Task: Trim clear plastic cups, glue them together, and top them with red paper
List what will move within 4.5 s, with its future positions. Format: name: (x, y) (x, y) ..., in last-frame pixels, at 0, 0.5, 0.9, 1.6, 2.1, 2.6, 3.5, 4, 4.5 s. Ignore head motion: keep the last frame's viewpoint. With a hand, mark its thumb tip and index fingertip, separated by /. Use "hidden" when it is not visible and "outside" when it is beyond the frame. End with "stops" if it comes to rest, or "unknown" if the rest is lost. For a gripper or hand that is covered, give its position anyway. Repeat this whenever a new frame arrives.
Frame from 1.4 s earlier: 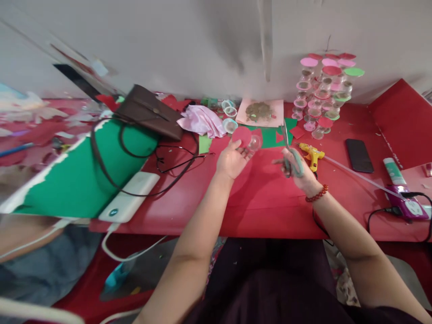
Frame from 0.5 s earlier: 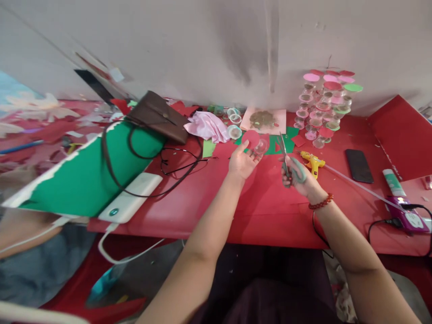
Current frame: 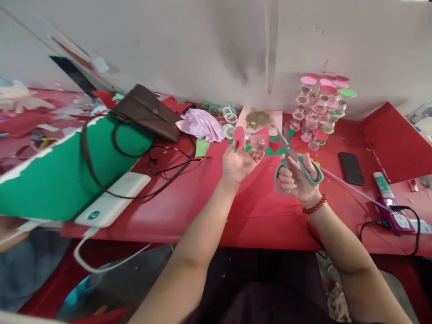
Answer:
scissors with pale green handles: (292, 158) (297, 159) (291, 166) (315, 152) (284, 162) (282, 166) (282, 165) (281, 165) (278, 167)
clear plastic cup piece with red paper top: (250, 140) (258, 147) (252, 147) (259, 148) (251, 140) (259, 144) (260, 143) (258, 143) (255, 142)
left hand: (238, 137)/(247, 137) (248, 142)/(260, 140) (240, 141)/(254, 137) (252, 145)/(250, 140) (241, 139)/(241, 139) (253, 144)/(251, 139) (254, 144)/(250, 135) (251, 141)/(249, 134) (246, 139)/(244, 133)
right hand: (304, 148)/(282, 159) (313, 153)/(288, 160) (305, 159)/(278, 172) (331, 146)/(304, 151) (278, 163)/(277, 165) (275, 164)/(275, 166) (275, 163)/(276, 166) (272, 166)/(274, 167) (270, 168)/(275, 171)

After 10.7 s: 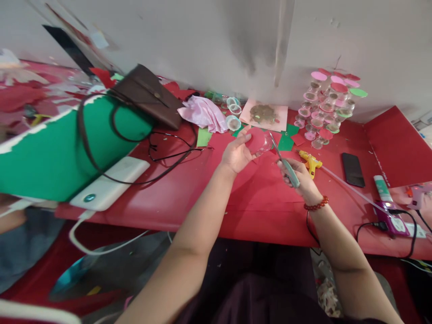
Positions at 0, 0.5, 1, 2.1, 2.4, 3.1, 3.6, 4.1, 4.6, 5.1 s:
scissors with pale green handles: (283, 163) (283, 162) (285, 164) (284, 162) (283, 162) (283, 162) (282, 164) (280, 167) (279, 171) (278, 175)
left hand: (249, 135)/(251, 122) (251, 134)/(250, 123) (256, 138)/(253, 130) (256, 141)/(253, 122) (255, 140)/(250, 121) (253, 138)/(250, 121) (251, 137)/(249, 123) (251, 139)/(250, 126) (245, 130)/(250, 131) (252, 133)/(256, 138)
right hand: (277, 162)/(278, 167) (275, 164)/(276, 165) (276, 163)/(277, 164) (277, 163)/(279, 165) (277, 163)/(277, 165) (276, 164)/(275, 167) (275, 166)/(273, 167) (272, 168)/(273, 170) (275, 172)/(279, 166) (279, 178)/(282, 176)

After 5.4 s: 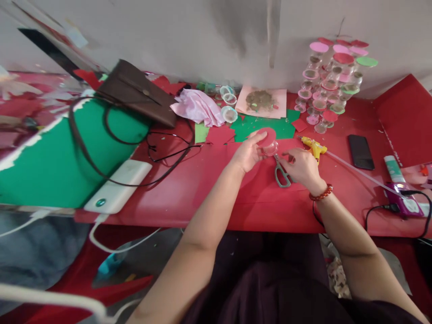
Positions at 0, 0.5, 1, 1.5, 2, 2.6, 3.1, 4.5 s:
clear plastic cup piece with red paper top: (267, 142) (293, 137) (290, 140) (285, 138) (282, 137) (287, 140) (286, 139) (279, 132)
left hand: (268, 131)/(267, 131) (271, 128)/(277, 134) (279, 142)/(276, 149) (276, 142)/(272, 149) (274, 141)/(270, 148) (273, 137)/(263, 152) (274, 137)/(265, 152) (274, 141)/(272, 147)
right hand: (278, 158)/(281, 154) (284, 144)/(284, 141) (282, 149)/(286, 142) (286, 141)/(290, 148) (283, 141)/(287, 151) (283, 149)/(285, 151) (285, 149)/(285, 151) (283, 141)/(287, 150)

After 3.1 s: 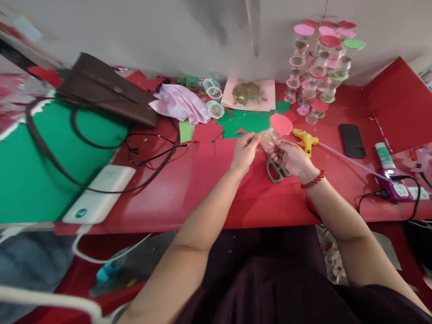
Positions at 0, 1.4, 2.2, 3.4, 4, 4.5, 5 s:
clear plastic cup piece with red paper top: (275, 132) (268, 126) (275, 126) (269, 134) (273, 130) (273, 131) (269, 125)
left hand: (262, 131)/(255, 147) (264, 135)/(262, 142) (264, 131)/(261, 144) (266, 136)/(262, 144) (257, 123)/(260, 132) (265, 135)/(265, 134) (263, 133)/(267, 128)
right hand: (276, 143)/(276, 145) (273, 135)/(277, 144) (274, 136)/(279, 143) (275, 137)/(280, 147) (287, 135)/(284, 139) (285, 136)/(279, 126) (267, 146)/(272, 125)

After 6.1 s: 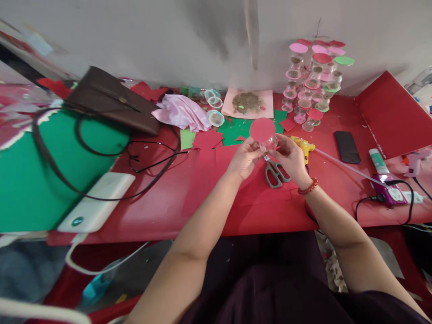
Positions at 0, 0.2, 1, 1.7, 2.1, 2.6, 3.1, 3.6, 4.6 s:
left hand: (268, 147)/(262, 139) (268, 149)/(262, 141) (262, 138)/(263, 138) (261, 140)/(259, 149) (261, 143)/(261, 151) (263, 141)/(260, 151) (262, 141)/(259, 153) (261, 140)/(257, 152) (269, 147)/(260, 144)
right hand: (266, 149)/(271, 136) (266, 150)/(271, 137) (274, 143)/(278, 149) (273, 143)/(277, 150) (274, 142)/(278, 149) (273, 143)/(277, 149) (272, 143)/(276, 150) stops

